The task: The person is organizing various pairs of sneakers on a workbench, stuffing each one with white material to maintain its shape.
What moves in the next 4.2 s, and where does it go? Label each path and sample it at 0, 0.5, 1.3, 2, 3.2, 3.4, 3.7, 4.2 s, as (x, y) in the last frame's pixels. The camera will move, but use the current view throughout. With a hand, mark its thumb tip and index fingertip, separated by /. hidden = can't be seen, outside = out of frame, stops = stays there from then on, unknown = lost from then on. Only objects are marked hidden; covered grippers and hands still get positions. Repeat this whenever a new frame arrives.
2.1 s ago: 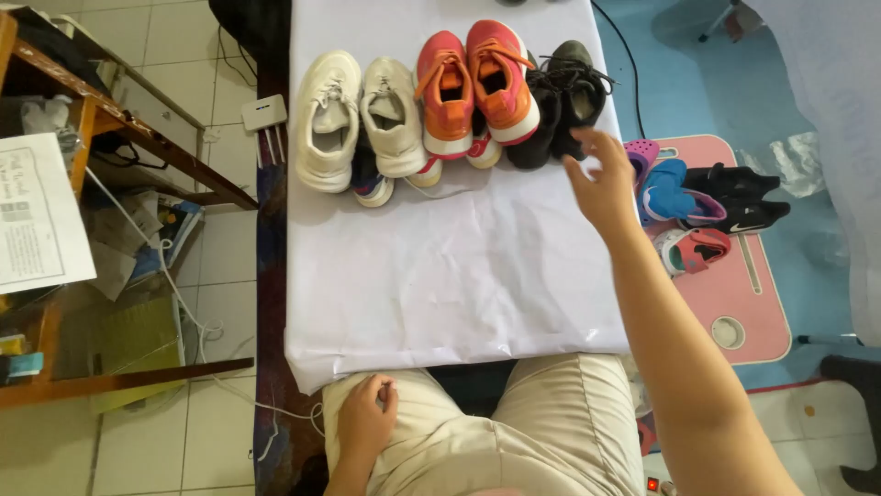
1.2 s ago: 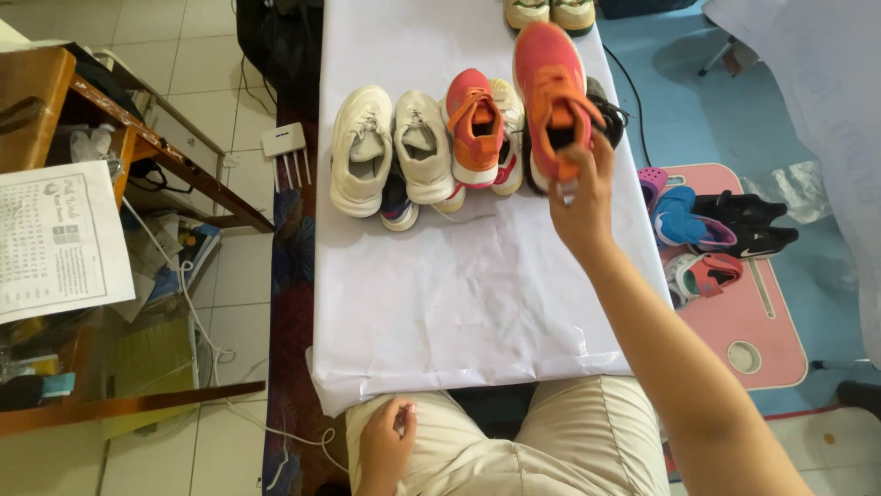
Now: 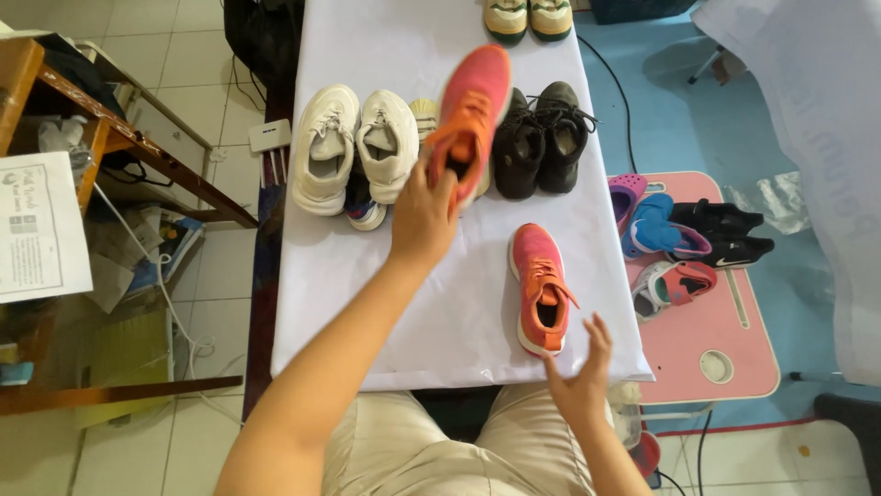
pink and orange sneaker: (540, 289) (540, 289) (540, 289) (538, 291) (495, 297) stops
pink and orange sneaker: (468, 124) (492, 274) (470, 322) (441, 305) stops
left hand: (457, 195)/(449, 178) (493, 349)/(475, 308) (475, 322)/(478, 310) (447, 326)/(447, 305) (417, 334)/(416, 313) stops
right hand: (545, 352)/(586, 320) (506, 311)/(518, 270) (500, 355)/(499, 319) (548, 317)/(574, 298) (708, 377)/(712, 373) (672, 407)/(674, 402) (631, 398)/(656, 396) (608, 393)/(641, 385)

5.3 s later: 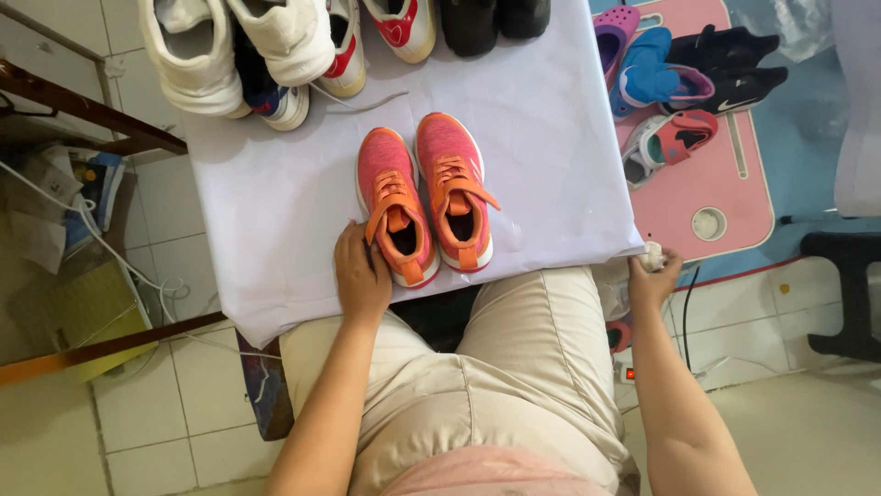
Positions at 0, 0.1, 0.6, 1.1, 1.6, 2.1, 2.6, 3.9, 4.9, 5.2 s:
roll of white tissue paper: (651, 258) (658, 258) (734, 267) (595, 239) (464, 290) (423, 282) (419, 285) (446, 260) (484, 250) (479, 244)
left hand: (371, 246)/(369, 228) (370, 245)/(368, 228) (350, 256)/(341, 232) (341, 229)/(346, 211) (476, 334)/(453, 249) (420, 309)/(409, 229) (434, 305)/(407, 244) (406, 283)/(427, 267) (333, 295)/(336, 259) (480, 390)/(491, 330)
right hand: (627, 253)/(660, 250) (639, 256)/(672, 251) (753, 272)/(801, 273) (650, 258)/(701, 181) (501, 282)/(547, 197) (423, 332)/(436, 223) (435, 322)/(443, 230) (465, 259)/(479, 220) (475, 250)/(499, 222) (469, 257)/(506, 222)

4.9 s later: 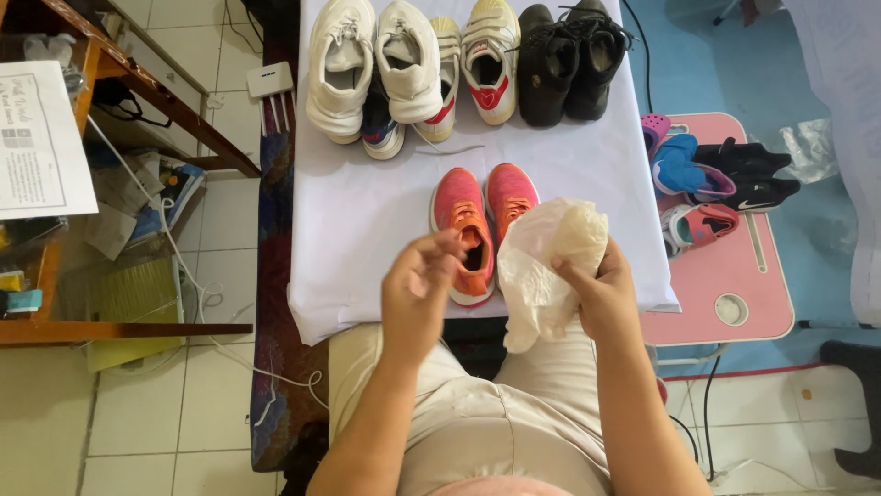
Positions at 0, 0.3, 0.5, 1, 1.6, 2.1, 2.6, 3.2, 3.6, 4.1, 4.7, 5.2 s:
roll of white tissue paper: (556, 262) (558, 251) (560, 252) (548, 253) (572, 246) (541, 252) (512, 256) (520, 276) (519, 281) (516, 267) (495, 266) (521, 278)
left hand: (452, 258)/(456, 233) (569, 347)/(580, 301) (541, 322)/(539, 284) (478, 271)/(466, 226) (523, 304)/(526, 280) (536, 309)/(534, 256) (517, 290)/(510, 253) (501, 278)/(511, 265) (495, 283)/(517, 279) (492, 259)/(490, 253) (523, 286)/(475, 248) (498, 300)/(510, 277)
right hand: (550, 259)/(570, 241) (549, 259)/(581, 237) (559, 256)/(590, 236) (546, 257)/(583, 231) (573, 248)/(613, 237) (546, 279)/(595, 254) (586, 289)/(539, 241) (557, 299)/(543, 253) (532, 311)/(531, 246) (563, 298)/(529, 233) (576, 308)/(538, 234) (545, 296)/(546, 257)

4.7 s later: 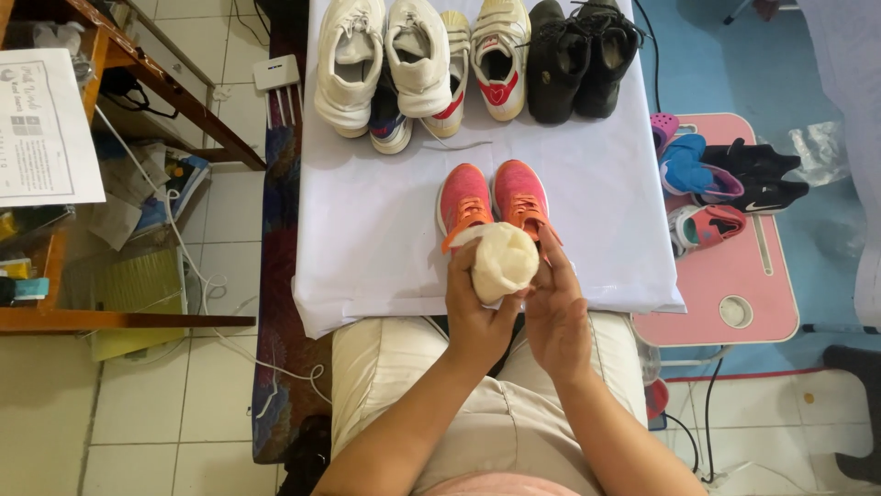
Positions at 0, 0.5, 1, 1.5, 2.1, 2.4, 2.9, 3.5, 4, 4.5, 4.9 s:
pink and orange sneaker: (520, 204) (520, 204) (520, 204) (520, 204) (520, 204) (520, 204) (520, 204) (520, 204) (526, 218) (518, 218) (474, 223)
pink and orange sneaker: (465, 212) (465, 212) (465, 212) (465, 212) (465, 212) (465, 212) (465, 212) (469, 233) (416, 233) (393, 232) (393, 233)
roll of white tissue paper: (502, 263) (529, 276) (534, 285) (560, 296) (589, 306) (568, 303) (588, 278) (537, 279) (512, 278) (512, 270) (496, 289)
left hand: (530, 284)/(482, 245) (506, 298)/(517, 275) (511, 276)/(513, 284) (524, 291)/(510, 260) (574, 318)/(581, 273) (545, 305)/(552, 324) (504, 269)/(523, 291) (470, 253)/(441, 221) (404, 249)/(396, 244) (390, 251)/(379, 248) (389, 247)/(378, 245)
right hand: (585, 307)/(546, 232) (552, 294)/(553, 255) (513, 316)/(524, 237) (506, 297)/(530, 255) (557, 299)/(562, 300) (573, 347)/(581, 222) (547, 283)/(569, 249) (527, 307)/(537, 265) (511, 308)/(513, 278) (514, 300)/(519, 275) (502, 316)/(502, 284)

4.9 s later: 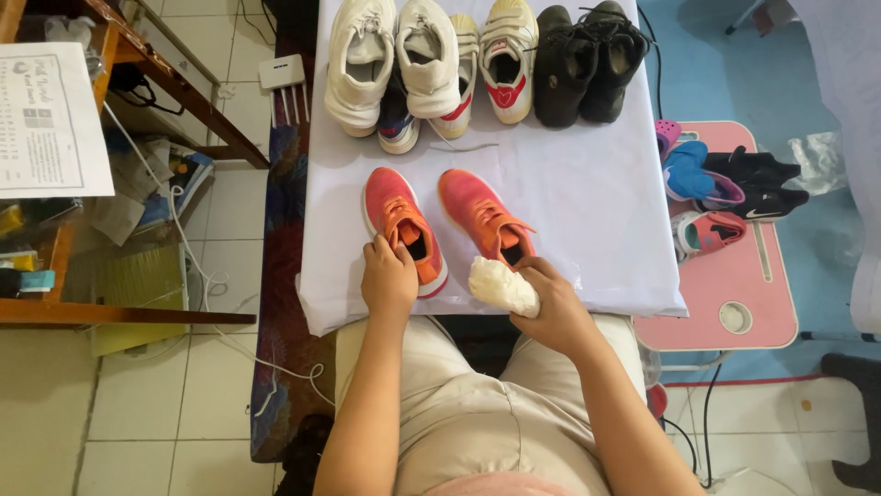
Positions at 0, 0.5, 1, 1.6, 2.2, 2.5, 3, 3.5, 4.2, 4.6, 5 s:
pink and orange sneaker: (486, 222) (488, 245) (486, 244) (474, 231) (479, 226) (490, 226) (469, 222) stops
roll of white tissue paper: (505, 288) (618, 255) (560, 253) (565, 249) (549, 253) (555, 258) (533, 258) (521, 260) (523, 260) stops
left hand: (397, 245)/(386, 243) (416, 242)/(397, 204) (498, 268)/(459, 227) (495, 279)/(448, 215) (499, 277)/(464, 224) (506, 284)/(483, 220) (512, 264)/(508, 238) (495, 255)/(485, 247) (488, 261)/(476, 253) (490, 256)/(484, 254) (488, 257)/(484, 255)
right hand: (511, 315)/(511, 284) (591, 269)/(606, 255) (554, 275)/(566, 258) (543, 263)/(578, 240) (517, 284)/(555, 251) (526, 284)/(557, 259) (514, 278)/(539, 258) (505, 291)/(531, 262) (500, 284)/(531, 262) stops

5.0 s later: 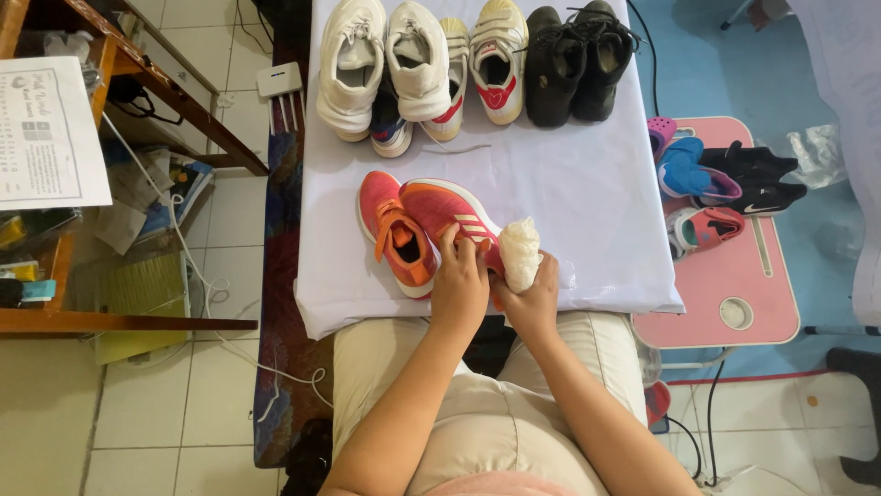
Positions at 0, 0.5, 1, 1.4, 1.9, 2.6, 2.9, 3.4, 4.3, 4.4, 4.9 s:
pink and orange sneaker: (457, 225) (457, 225) (460, 223) (468, 225) (516, 210) (496, 227) (492, 234) (484, 224) stops
roll of white tissue paper: (519, 256) (520, 257) (523, 257) (529, 258) (568, 262) (553, 269) (584, 259) (571, 270) (546, 253) (548, 253) (557, 258)
left hand: (478, 257)/(474, 255) (481, 257)/(475, 255) (482, 257)/(477, 256) (485, 251)/(479, 260) (460, 240)/(459, 244) (462, 256)/(468, 241) (464, 250)/(466, 235) (566, 282)/(558, 266) (543, 299)/(526, 236) (541, 297)/(527, 239) (545, 289)/(538, 246)
right hand: (494, 278)/(526, 256) (495, 278)/(526, 257) (494, 278)/(527, 256) (499, 277)/(532, 259) (540, 262)/(563, 245) (533, 259)/(542, 260) (569, 251)/(569, 244) (548, 263)/(546, 247) (532, 278)/(546, 236) (533, 277)/(546, 240) (538, 282)/(555, 246)

